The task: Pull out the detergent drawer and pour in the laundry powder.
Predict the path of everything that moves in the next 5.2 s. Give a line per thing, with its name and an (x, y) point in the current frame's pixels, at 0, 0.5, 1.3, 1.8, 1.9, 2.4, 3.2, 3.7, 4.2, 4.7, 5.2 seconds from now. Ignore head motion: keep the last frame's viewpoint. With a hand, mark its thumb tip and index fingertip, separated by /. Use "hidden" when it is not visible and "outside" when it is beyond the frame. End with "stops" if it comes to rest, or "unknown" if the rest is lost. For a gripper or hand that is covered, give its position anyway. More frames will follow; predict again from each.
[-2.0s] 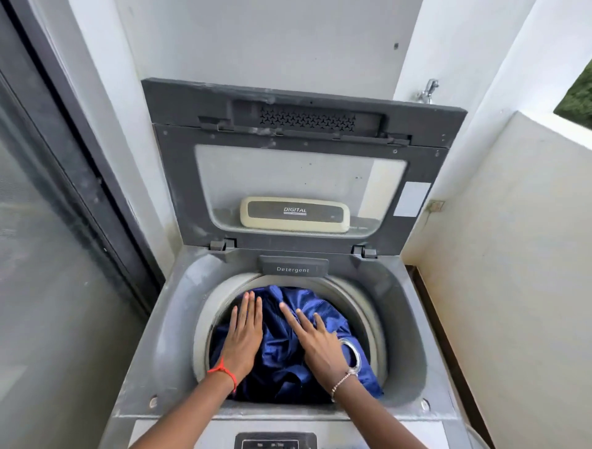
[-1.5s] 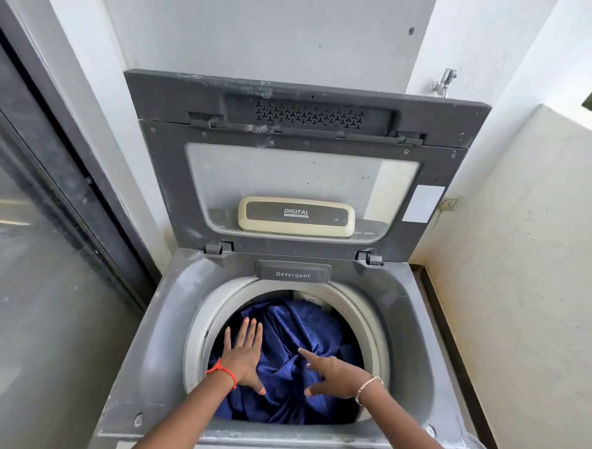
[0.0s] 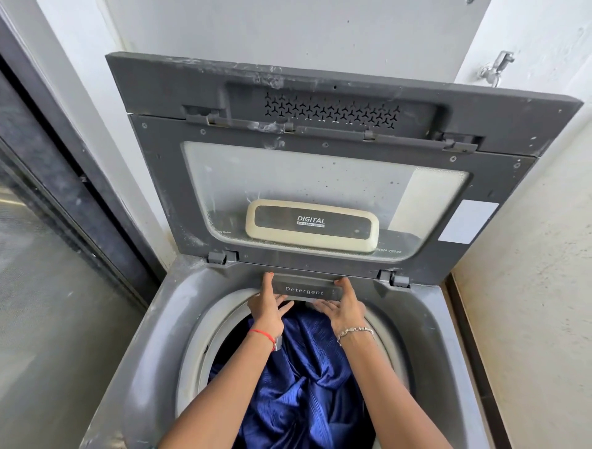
grey detergent drawer: (305, 288) (303, 297) (293, 308) stops
orange and white detergent packet: hidden hidden hidden hidden hidden hidden hidden outside (362, 371) (363, 313) (355, 261)
left hand: (277, 273)/(278, 286) (270, 281)/(272, 295) (268, 310)/(269, 318) outside outside outside outside outside (310, 328)/(317, 322) (311, 308)/(319, 303) (302, 332)/(310, 327)
right hand: (330, 281)/(331, 290) (327, 296)/(331, 302) (331, 335)/(334, 340) outside outside unknown

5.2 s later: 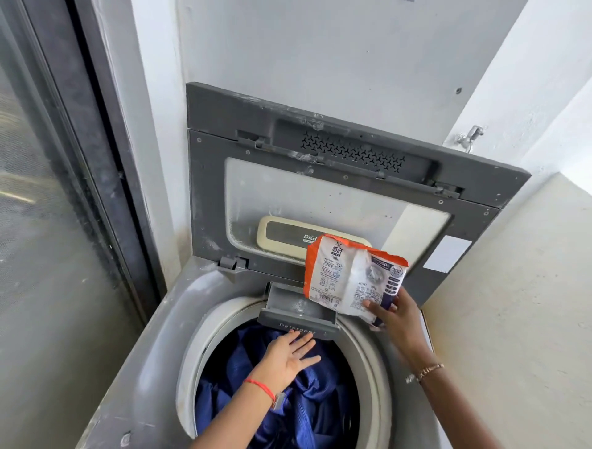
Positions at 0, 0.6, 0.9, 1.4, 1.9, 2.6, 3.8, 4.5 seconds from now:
orange and white detergent packet: (354, 278) (332, 274) (325, 274) (335, 274) (338, 270) (451, 294) outside outside
left hand: (299, 339)/(305, 336) (292, 338)/(302, 337) (292, 337)/(304, 337) (293, 337)/(304, 337) (293, 336)/(304, 336) (427, 323)/(428, 301) outside outside
right hand: (366, 306)/(372, 288) (354, 289)/(356, 266) (351, 286)/(351, 262) (359, 286)/(360, 265) (364, 283)/(365, 263) (437, 324)/(431, 307) outside outside

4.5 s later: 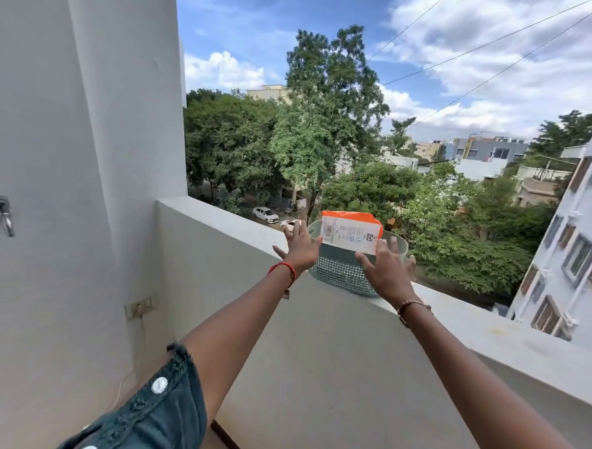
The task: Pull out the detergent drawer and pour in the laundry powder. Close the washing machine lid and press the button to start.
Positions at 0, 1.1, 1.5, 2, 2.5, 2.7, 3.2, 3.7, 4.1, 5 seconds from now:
right hand: (358, 251)/(377, 243) outside outside outside outside outside unknown

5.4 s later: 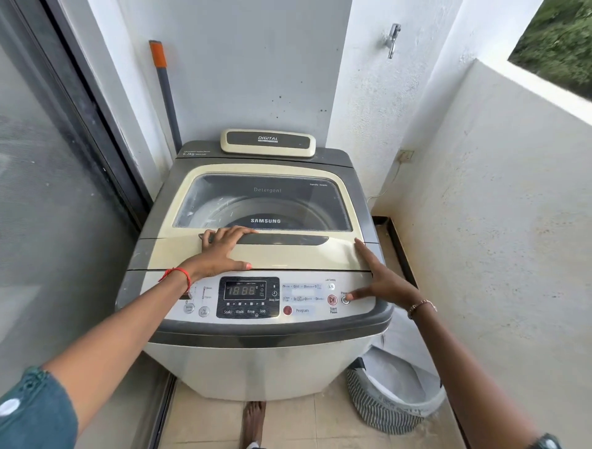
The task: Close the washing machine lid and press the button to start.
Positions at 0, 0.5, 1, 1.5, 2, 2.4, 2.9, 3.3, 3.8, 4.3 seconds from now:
left hand: (255, 267)/(257, 233) (256, 263)/(256, 231) (255, 265)/(257, 233) (258, 267)/(257, 233) (257, 267)/(259, 231) (259, 255)/(256, 228) (253, 248)/(255, 228) (256, 250)/(256, 229) stops
right hand: (346, 299)/(354, 242) (341, 299)/(352, 242) (341, 297)/(353, 243) (339, 298)/(352, 247) (331, 291)/(353, 247) (235, 311)/(275, 252) (234, 308)/(272, 255) stops

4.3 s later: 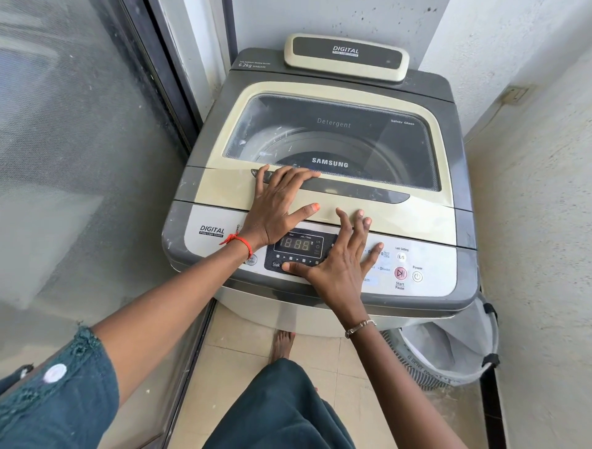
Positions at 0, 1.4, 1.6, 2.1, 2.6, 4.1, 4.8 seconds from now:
left hand: (319, 201)/(318, 173) (305, 208)/(323, 203) (304, 208)/(321, 204) (307, 210)/(324, 206) (312, 214)/(329, 208) (301, 201)/(316, 190) (299, 200)/(316, 189)
right hand: (282, 259)/(337, 208) (288, 245)/(332, 218) (287, 246)/(332, 219) (285, 245)/(329, 215) (339, 253)/(372, 210) (397, 273)/(443, 230) (398, 272)/(445, 231)

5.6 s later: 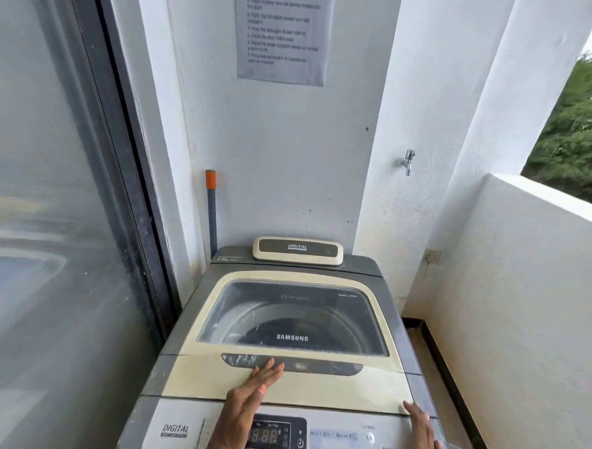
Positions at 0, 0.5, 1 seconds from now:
right hand: (388, 418)/(365, 391) (495, 422)/(504, 382) (388, 425)/(385, 394)

